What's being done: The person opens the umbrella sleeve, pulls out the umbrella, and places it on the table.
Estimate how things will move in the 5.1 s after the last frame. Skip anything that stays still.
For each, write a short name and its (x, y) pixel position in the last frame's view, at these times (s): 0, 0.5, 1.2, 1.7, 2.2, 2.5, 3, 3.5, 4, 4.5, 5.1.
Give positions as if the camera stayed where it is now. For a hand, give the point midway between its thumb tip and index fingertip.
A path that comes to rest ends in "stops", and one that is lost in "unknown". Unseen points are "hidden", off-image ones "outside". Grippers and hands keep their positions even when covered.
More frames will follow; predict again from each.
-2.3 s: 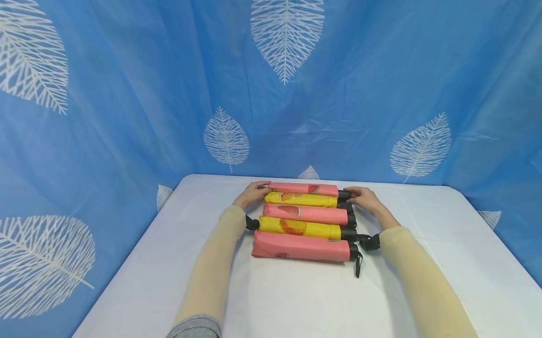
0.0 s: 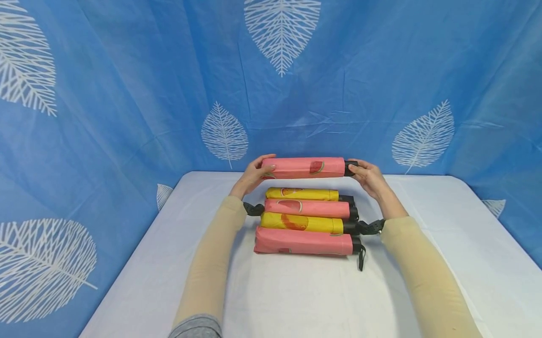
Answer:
pink watermelon-print umbrella sleeve: (303, 168) (297, 167) (285, 168) (278, 168) (269, 170) (264, 173) (258, 178) stops
black and pink folded umbrella: (350, 168) (349, 168) (345, 168) (346, 168) (349, 172) (349, 175) (351, 179) stops
left hand: (276, 161) (269, 161) (257, 162) (250, 163) (240, 166) (237, 170) (232, 175) (235, 174) (230, 166) (269, 183) (276, 190)
right hand: (351, 162) (358, 163) (370, 166) (378, 168) (387, 172) (392, 175) (395, 180) (391, 182) stops

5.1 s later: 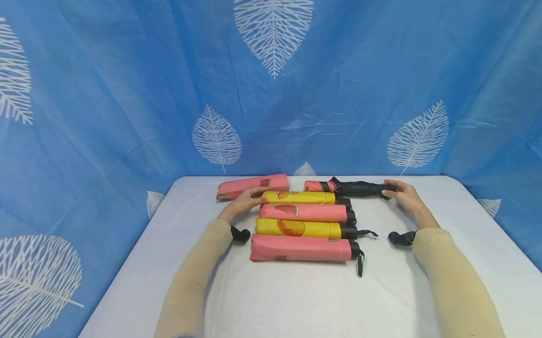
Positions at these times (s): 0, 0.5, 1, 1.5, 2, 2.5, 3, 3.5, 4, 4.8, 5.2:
yellow fruit-print umbrella sleeve: (298, 198) (298, 198) (298, 198) (299, 197) (297, 196) (296, 189) (294, 182) (296, 182) (297, 183) (282, 184) (265, 185)
black and yellow folded umbrella: (343, 202) (343, 202) (343, 202) (344, 202) (343, 202) (344, 189) (343, 182) (347, 181) (347, 182) (343, 182) (339, 183)
left hand: (271, 194) (274, 197) (274, 196) (274, 196) (272, 194) (269, 186) (266, 182) (270, 180) (276, 179) (262, 178) (246, 179)

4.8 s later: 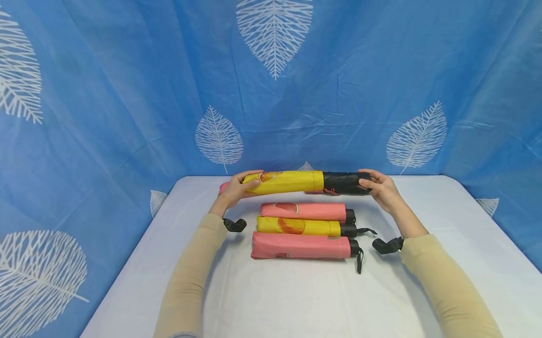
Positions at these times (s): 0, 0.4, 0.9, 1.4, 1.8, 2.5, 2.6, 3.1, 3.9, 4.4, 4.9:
yellow fruit-print umbrella sleeve: (283, 182) (266, 184) (249, 194) (253, 196) stops
black and yellow folded umbrella: (343, 181) (332, 184) (340, 188) (349, 197) (350, 198) stops
left hand: (263, 177) (247, 178) (231, 188) (235, 190) (232, 190) (252, 191) (257, 195) (272, 205) (278, 210) (278, 212) (274, 207)
right hand: (361, 175) (371, 176) (389, 181) (390, 188) stops

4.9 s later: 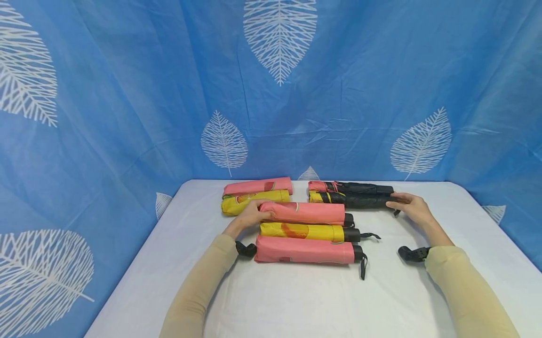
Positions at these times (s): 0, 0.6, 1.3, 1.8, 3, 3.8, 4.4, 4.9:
pink watermelon-print umbrella sleeve: (302, 213) (300, 196) (304, 194) (306, 193) (284, 195) (260, 206) (256, 212) (256, 212)
black and yellow folded umbrella: (349, 219) (349, 198) (354, 195) (357, 194) (353, 196) (356, 200) (360, 207) (359, 210)
left hand: (277, 210) (273, 195) (275, 195) (275, 192) (255, 192) (233, 208) stops
right hand: (392, 198) (390, 185) (352, 193) (354, 193) (378, 190) (398, 197) (402, 204) (400, 206)

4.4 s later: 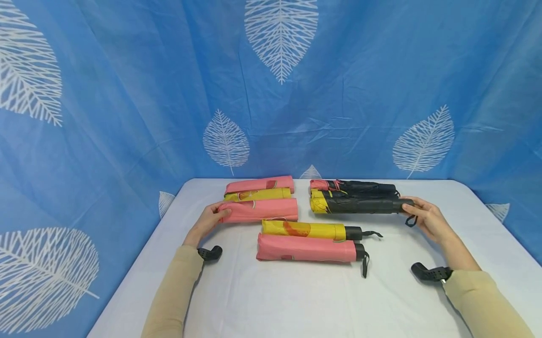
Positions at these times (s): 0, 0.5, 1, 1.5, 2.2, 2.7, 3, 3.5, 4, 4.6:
yellow fruit-print umbrella sleeve: (303, 229) (303, 229) (303, 229) (303, 229) (303, 229) (304, 229) (304, 228) (303, 228) (301, 224) (302, 210)
black and yellow folded umbrella: (354, 233) (354, 233) (354, 233) (354, 233) (354, 233) (354, 233) (354, 232) (355, 231) (353, 227) (356, 209)
left hand: (233, 207) (235, 207) (230, 206) (249, 202) (275, 224) (279, 227) (281, 228) (279, 227) (274, 223) (273, 212)
right hand: (404, 203) (402, 205) (399, 208) (399, 208) (399, 209) (399, 209) (398, 209) (400, 209) (415, 189) (369, 201)

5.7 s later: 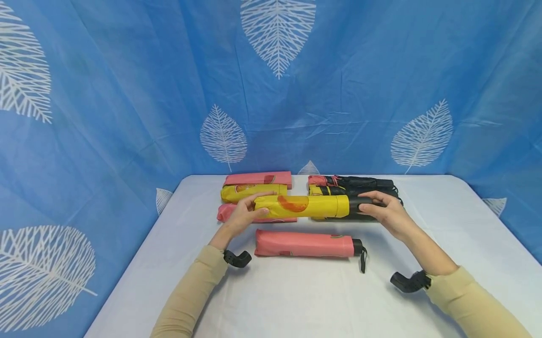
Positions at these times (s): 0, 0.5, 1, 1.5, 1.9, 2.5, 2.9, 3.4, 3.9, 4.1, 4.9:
yellow fruit-print umbrella sleeve: (302, 207) (295, 208) (288, 210) (285, 211) (276, 209) (267, 212) (263, 216) (259, 221) stops
black and yellow folded umbrella: (362, 207) (362, 208) (361, 208) (361, 209) (360, 209) (363, 212) (364, 216) (366, 223) stops
left hand: (273, 201) (265, 204) (257, 207) (252, 209) (244, 208) (237, 210) (234, 211) (232, 215) (229, 211) (224, 208) (256, 236)
right hand: (361, 201) (372, 203) (381, 205) (388, 205) (398, 206) (409, 210) (413, 214) (414, 219) (408, 220) stops

